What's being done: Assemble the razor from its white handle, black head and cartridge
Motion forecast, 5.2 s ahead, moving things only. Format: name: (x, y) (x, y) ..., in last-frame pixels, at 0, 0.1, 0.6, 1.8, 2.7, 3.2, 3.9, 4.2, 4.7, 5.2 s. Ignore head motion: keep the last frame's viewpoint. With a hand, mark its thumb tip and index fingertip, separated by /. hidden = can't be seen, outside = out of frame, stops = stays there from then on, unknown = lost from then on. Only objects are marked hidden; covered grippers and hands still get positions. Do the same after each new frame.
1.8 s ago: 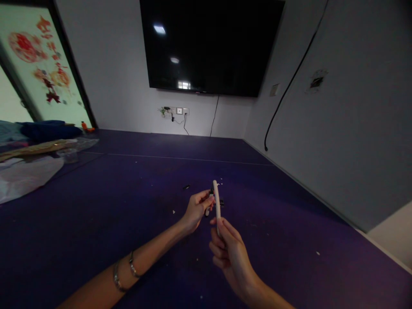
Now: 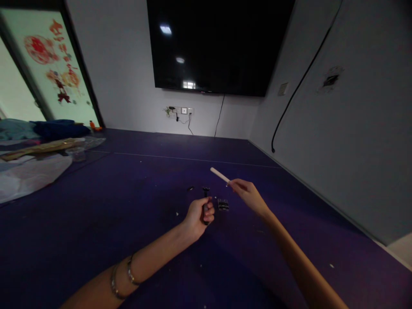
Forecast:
white toothbrush: (227, 180) (224, 187) (223, 191) (222, 193) (225, 192) (225, 191) (235, 180) (228, 204) (216, 221) (216, 222)
razor handle: (206, 207) (207, 208) (206, 210) (207, 212) (204, 211) (205, 212) (206, 197) (199, 194) (200, 196) (203, 198)
left hand: (210, 200)/(210, 199) (210, 201)/(211, 200) (210, 204)/(211, 202) (212, 206)/(213, 205) (209, 204)/(210, 202) (211, 205)/(212, 205) (212, 197)/(212, 196) (207, 190)/(207, 189) (208, 192)/(208, 191) (210, 194)/(211, 194)
right hand: (230, 183)/(228, 187) (227, 187)/(227, 194) (226, 191)/(227, 198) (224, 192)/(225, 199) (227, 191)/(228, 199) (226, 191)/(227, 198) (235, 183)/(232, 188) (226, 196)/(229, 206) (216, 214)/(218, 218) (227, 200)/(226, 201)

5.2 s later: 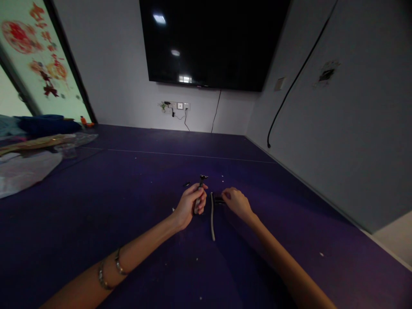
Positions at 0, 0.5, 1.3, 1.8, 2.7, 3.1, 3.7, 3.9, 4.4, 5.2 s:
razor handle: (199, 193) (202, 198) (202, 198) (201, 198) (210, 207) stops
left hand: (206, 190)/(207, 189) (208, 193)/(211, 189) (208, 192)/(210, 188) (204, 191)/(208, 188) (216, 206)/(213, 203) (216, 206)/(213, 203) (216, 207)/(212, 203) (217, 207)/(213, 203) (217, 207)/(216, 203) (217, 207)/(218, 203)
right hand: (223, 195)/(222, 196) (221, 199)/(218, 198) (224, 193)/(218, 192) (226, 193)/(217, 189) (221, 190)/(212, 188) (221, 191)/(211, 189) stops

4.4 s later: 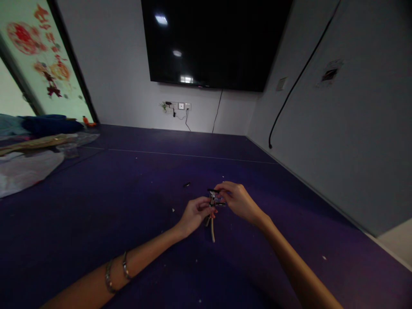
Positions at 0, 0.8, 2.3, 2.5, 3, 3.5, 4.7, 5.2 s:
left hand: (217, 209)/(216, 205) (217, 209)/(218, 204) (208, 196)/(209, 207) stops
right hand: (224, 193)/(212, 193) (223, 192)/(214, 192) (215, 193)/(209, 191) stops

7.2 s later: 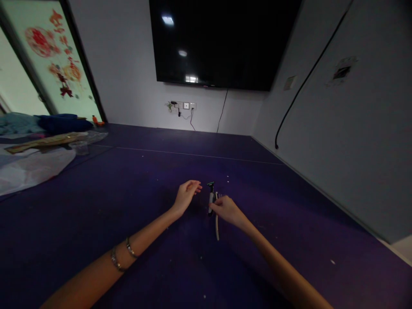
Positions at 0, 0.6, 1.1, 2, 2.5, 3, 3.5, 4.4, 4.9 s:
razor handle: (210, 200) (209, 206) (209, 208) (212, 214) stops
black razor cartridge: (210, 184) (209, 194) (209, 194) (209, 194) (209, 194) (209, 194) hidden hidden hidden
black razor cartridge: hidden hidden hidden (191, 184) (192, 184) (210, 181) (224, 189) (225, 194) (225, 195)
left hand: (199, 182)/(201, 184) (193, 178)/(195, 182) (193, 179)/(195, 182) (189, 187)/(189, 186) (191, 185)/(191, 186) (206, 183)/(207, 182) (220, 191)/(221, 189) (225, 206)/(225, 194) (223, 204)/(225, 194)
right hand: (211, 206)/(215, 216) (210, 210)/(215, 219) (210, 210)/(215, 219) (229, 191)/(229, 196) (230, 191)/(229, 197) (230, 188)/(226, 186) (228, 189)/(226, 188) (229, 195)/(226, 195) (228, 197)/(224, 198)

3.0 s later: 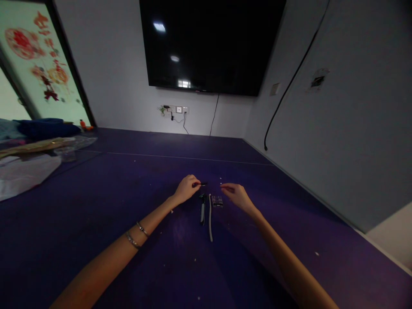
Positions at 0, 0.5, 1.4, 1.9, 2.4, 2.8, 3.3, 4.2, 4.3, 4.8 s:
razor handle: (203, 210) (203, 210) (203, 210) (203, 210) (203, 210) (203, 210) (204, 212) (207, 197) (209, 197) (263, 205)
black razor cartridge: (203, 196) hidden hidden hidden hidden hidden (204, 196) (208, 181) (210, 182) (256, 188)
black razor cartridge: (203, 184) (216, 190) (218, 196) (218, 196) (218, 197) (219, 196) hidden hidden hidden hidden
left hand: (200, 185)/(201, 185) (213, 192)/(214, 191) (218, 208)/(219, 196) (217, 206)/(218, 196) (217, 205)/(218, 198) (217, 205)/(219, 197) (203, 212)/(198, 211) (207, 203)/(203, 207) (209, 204)/(205, 208) (212, 215)/(204, 217)
right hand: (223, 189)/(219, 188) (221, 191)/(219, 190) (223, 196)/(220, 197) (222, 198)/(218, 199) (221, 199)/(218, 200) (223, 198)/(218, 198) (227, 193)/(223, 192) (208, 194)/(209, 192) (208, 195)/(209, 193) (259, 200)/(256, 200)

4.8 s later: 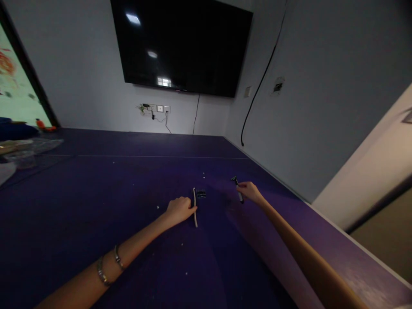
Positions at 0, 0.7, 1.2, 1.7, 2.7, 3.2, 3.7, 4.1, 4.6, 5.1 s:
white toothbrush: (195, 208) (195, 208) (203, 200) (220, 198) (256, 202) stops
razor handle: (239, 191) (246, 198) stops
cartridge tray: (202, 194) (202, 194) (202, 194) (202, 194) (201, 194) (207, 194) (223, 202) (261, 196) stops
black razor cartridge: (234, 179) (240, 188) stops
left hand: (196, 207)/(189, 210) (198, 207)/(193, 210) (203, 202)/(199, 204) (219, 203)/(215, 202) (199, 198)/(202, 190) (207, 199)/(209, 187) (222, 208)/(223, 189) (207, 199)/(209, 188) (206, 199)/(207, 190) (203, 199)/(205, 191)
right hand: (237, 189)/(234, 189) (246, 196)/(246, 200) (217, 190)/(217, 185) (219, 191)/(218, 188) (253, 197)/(252, 197) (242, 193)/(240, 189) (229, 209)/(224, 195) (267, 200)/(260, 190) stops

